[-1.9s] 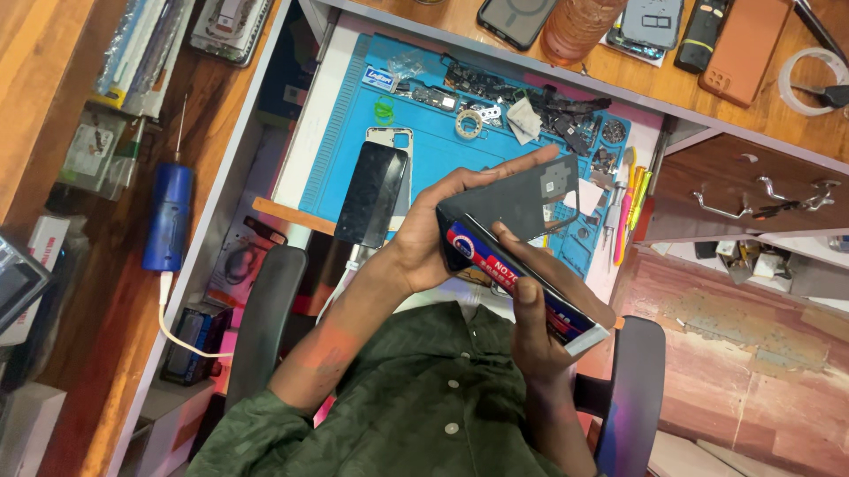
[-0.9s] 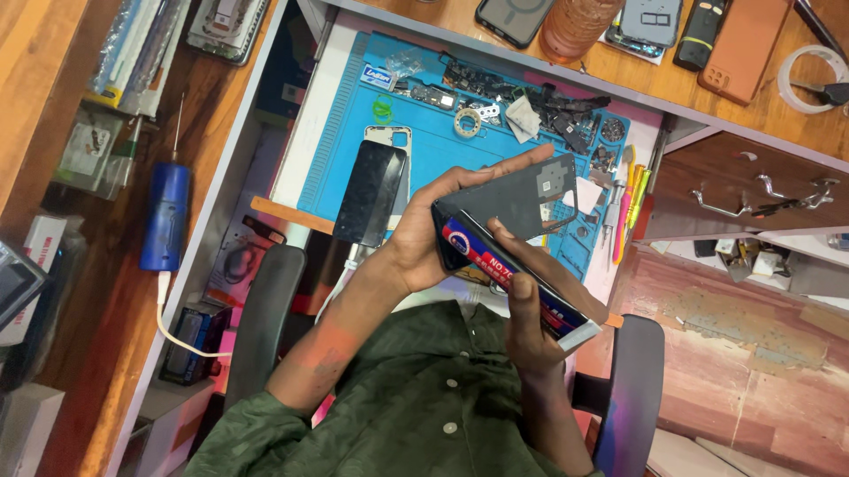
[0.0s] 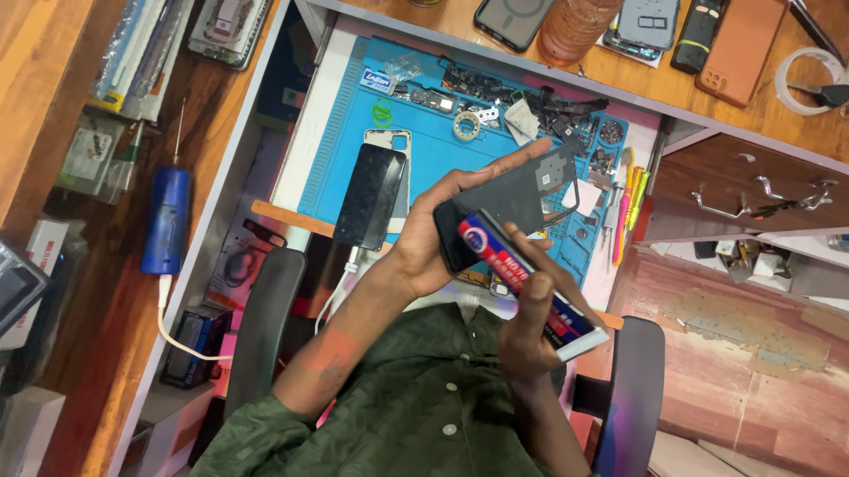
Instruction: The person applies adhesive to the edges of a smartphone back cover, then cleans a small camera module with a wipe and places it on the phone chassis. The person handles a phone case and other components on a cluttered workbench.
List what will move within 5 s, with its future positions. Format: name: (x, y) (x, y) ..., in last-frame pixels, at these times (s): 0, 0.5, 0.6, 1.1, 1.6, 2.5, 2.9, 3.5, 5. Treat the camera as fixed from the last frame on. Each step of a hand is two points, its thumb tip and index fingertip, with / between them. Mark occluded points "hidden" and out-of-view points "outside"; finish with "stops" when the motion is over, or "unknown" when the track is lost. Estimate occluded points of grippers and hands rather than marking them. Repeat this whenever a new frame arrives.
dark phone back cover: (508, 203) (508, 203) (507, 203) (508, 204) (508, 205) (508, 209) (507, 219) stops
red and blue adhesive tube: (528, 282) (519, 284) (536, 281) (542, 279) (541, 281) (548, 282) (571, 273) (577, 275) (579, 273)
right hand: (541, 275)/(528, 238) (532, 281)/(519, 243) (550, 272)/(537, 237) (556, 272)/(542, 233) (555, 275)/(540, 238) (562, 278)/(546, 242) (593, 271)/(575, 230) (597, 269)/(577, 234) (597, 268)/(582, 232)

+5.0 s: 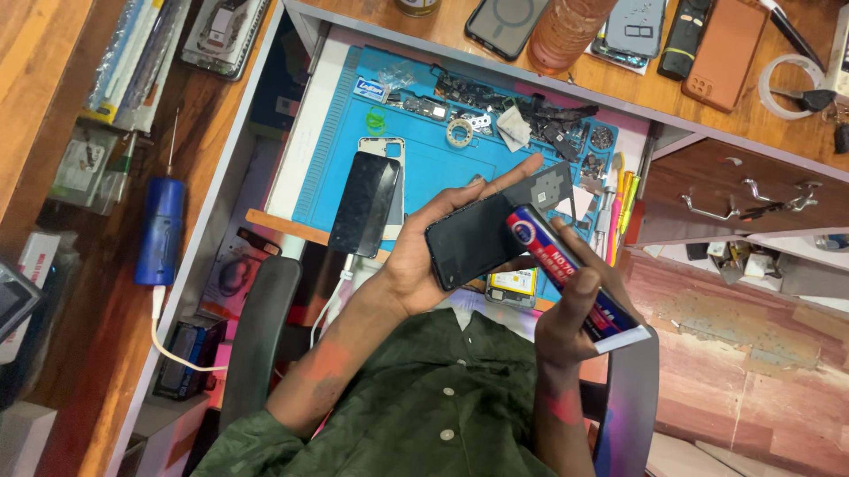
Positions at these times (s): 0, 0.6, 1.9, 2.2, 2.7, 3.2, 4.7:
red and blue adhesive tube: (572, 276) (593, 270) (596, 266) (599, 265) (592, 269) (623, 264) (626, 261)
left hand: (470, 178)/(536, 161) (475, 188)/(541, 172) (470, 187)/(537, 170) (469, 189)/(536, 171) (469, 190)/(535, 171) (472, 194)/(541, 181) (465, 201)/(534, 175)
right hand: (589, 271)/(574, 235) (621, 264)/(600, 229) (622, 260)/(602, 223) (623, 260)/(603, 223) (616, 263)/(594, 229) (651, 260)/(630, 223) (651, 249)/(632, 216)

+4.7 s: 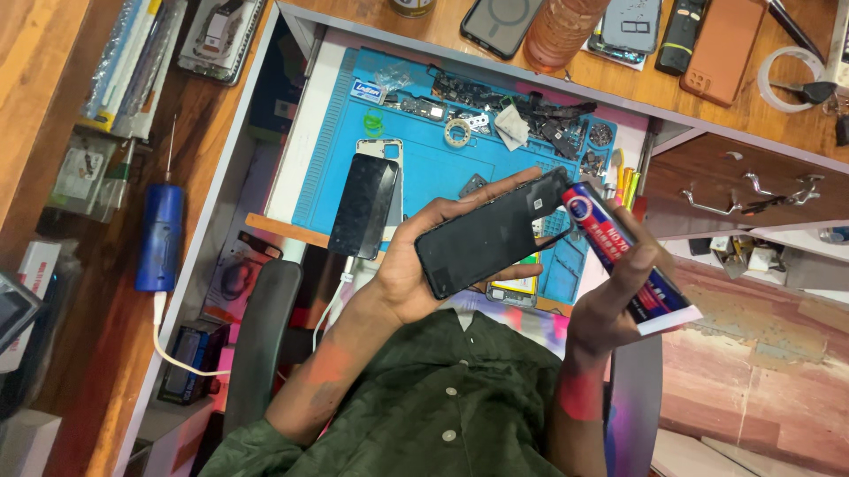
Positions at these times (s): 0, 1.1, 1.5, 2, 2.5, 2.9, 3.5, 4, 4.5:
dark phone back cover: (492, 235) (490, 235) (483, 237) (445, 208) (313, 193) (279, 183) (305, 184) (364, 189) (394, 189)
red and blue adhesive tube: (624, 258) (622, 258) (693, 239) (517, 233) (365, 234) (336, 220) (350, 230) (411, 246) (430, 250)
black adhesive tube cap: hidden hidden hidden hidden hidden hidden (425, 230) (496, 202) (497, 210)
left hand: (461, 200)/(530, 173) (460, 200)/(534, 176) (447, 219)/(506, 155) (475, 263)/(474, 207) (390, 244)/(381, 216) (368, 231)/(356, 215) (393, 247)/(379, 224) (444, 264)/(426, 227) (455, 270)/(434, 239)
right hand: (648, 246)/(630, 213) (647, 249)/(630, 218) (772, 273)/(708, 214) (569, 242)/(539, 227) (581, 193)/(576, 182) (642, 214)/(649, 208) (411, 233)/(410, 216) (492, 210)/(494, 185) (492, 217)/(493, 193)

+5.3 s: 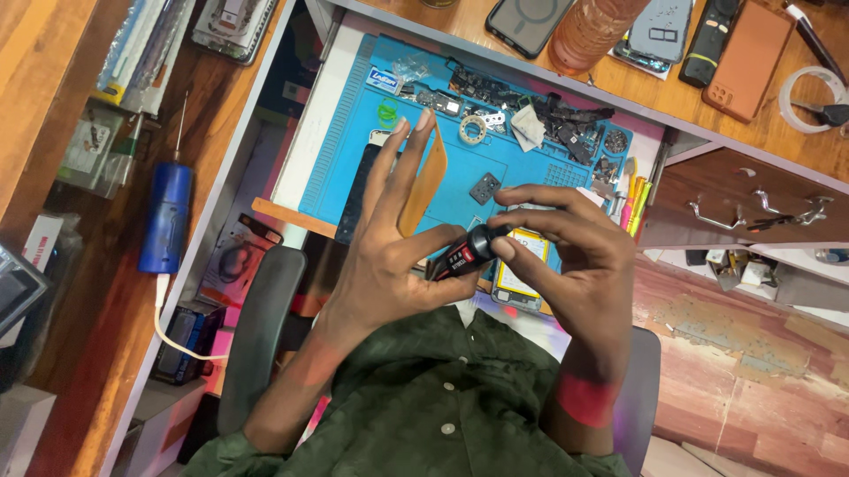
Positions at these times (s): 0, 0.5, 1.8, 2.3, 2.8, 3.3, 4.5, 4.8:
dark phone back cover: (424, 183) (437, 181) (409, 229) (423, 227) (430, 235) (432, 236) (422, 236) (424, 237)
red and blue adhesive tube: (462, 256) (485, 254) (574, 175) stops
black adhesive tube cap: (500, 231) (489, 232) (568, 139) stops
small black camera module: (484, 188) (484, 188) (483, 179) (544, 195) (540, 213) (535, 206) (523, 209) (523, 209)
left hand: (476, 272)/(463, 239) (493, 284)/(476, 241) (424, 223)/(392, 150) (437, 222)/(408, 153) (447, 227)/(421, 159) (450, 228)/(426, 162) (438, 227)/(414, 164) (441, 225)/(418, 165)
right hand: (503, 243)/(509, 215) (483, 287)/(477, 272) (464, 193)/(481, 159) (546, 203)/(555, 180) (532, 228)/(537, 194) (532, 219)/(533, 188) (518, 220)/(520, 195) (517, 221)/(519, 199)

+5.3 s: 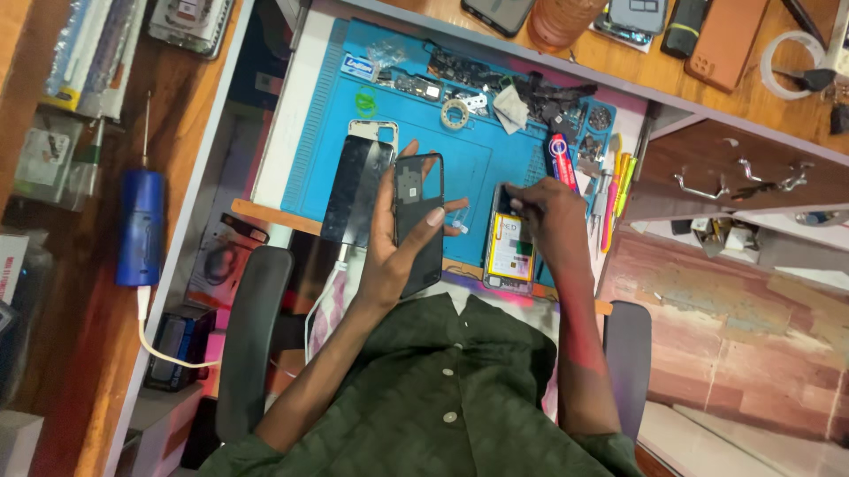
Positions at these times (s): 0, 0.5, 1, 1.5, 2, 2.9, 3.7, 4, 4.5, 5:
dark phone back cover: (419, 223) (430, 232) (438, 236) (439, 244) (436, 241) (420, 230) (419, 221) (415, 225) (410, 224) (407, 221)
left hand: (436, 214)/(409, 148) (449, 224)/(425, 158) (458, 224)/(436, 160) (456, 231)/(437, 170) (449, 226)/(434, 166) (424, 201)/(411, 154) (426, 190)/(417, 152) (421, 192)/(417, 169) stops
right hand: (511, 198)/(506, 184) (491, 199)/(505, 176) (499, 190)/(513, 174) (501, 188)/(516, 185) (501, 184)/(518, 183) (498, 210)/(517, 188) (628, 205)/(608, 213) (568, 201)/(567, 201) (557, 218)/(560, 201) (518, 237)/(527, 222)

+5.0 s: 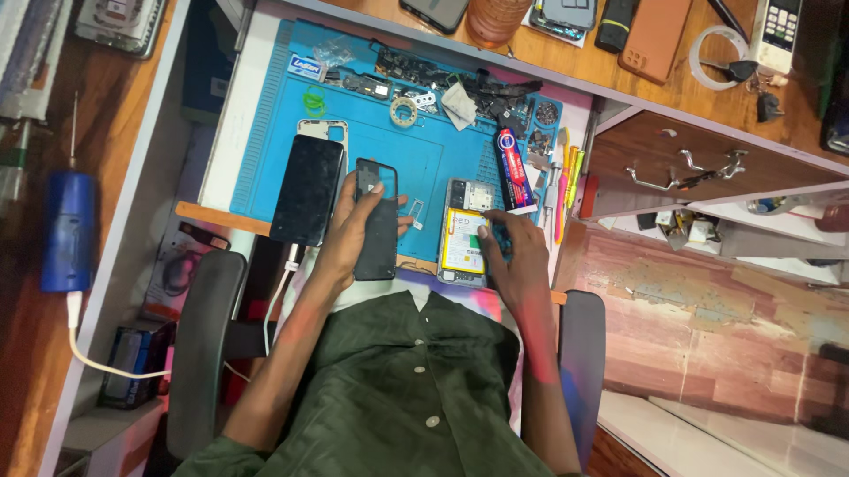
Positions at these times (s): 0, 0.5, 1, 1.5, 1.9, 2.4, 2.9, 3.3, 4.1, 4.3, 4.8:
dark phone back cover: (375, 220) (378, 224) (379, 222) (379, 226) (376, 225) (396, 215) (386, 221) stops
small black camera module: (458, 195) (458, 195) (458, 195) (460, 191) (454, 192) (457, 193) (460, 195) (474, 197) (452, 204) (453, 211) (441, 225)
white square wipe: (532, 176) (532, 176) (532, 176) (532, 176) (532, 176) (532, 176) (532, 176) (532, 176) (532, 176) (532, 176) (557, 176)
left hand: (379, 186)/(379, 172) (389, 187)/(371, 159) (388, 186)/(370, 159) (386, 189)/(369, 158) (387, 188)/(365, 153) (404, 204)/(366, 164) (466, 304)/(458, 271) (460, 251)/(447, 248) (422, 186)/(465, 187) (425, 184)/(472, 193) (431, 208)/(460, 210)
right hand: (483, 230)/(491, 215) (491, 224)/(496, 213) (487, 230)/(506, 203) (457, 204)/(474, 180) (447, 206)/(466, 191) (445, 219)/(454, 208) (461, 202)/(475, 192) (501, 203)/(504, 187) (466, 215)/(479, 187) (553, 169)/(560, 160) (582, 175)/(575, 171)

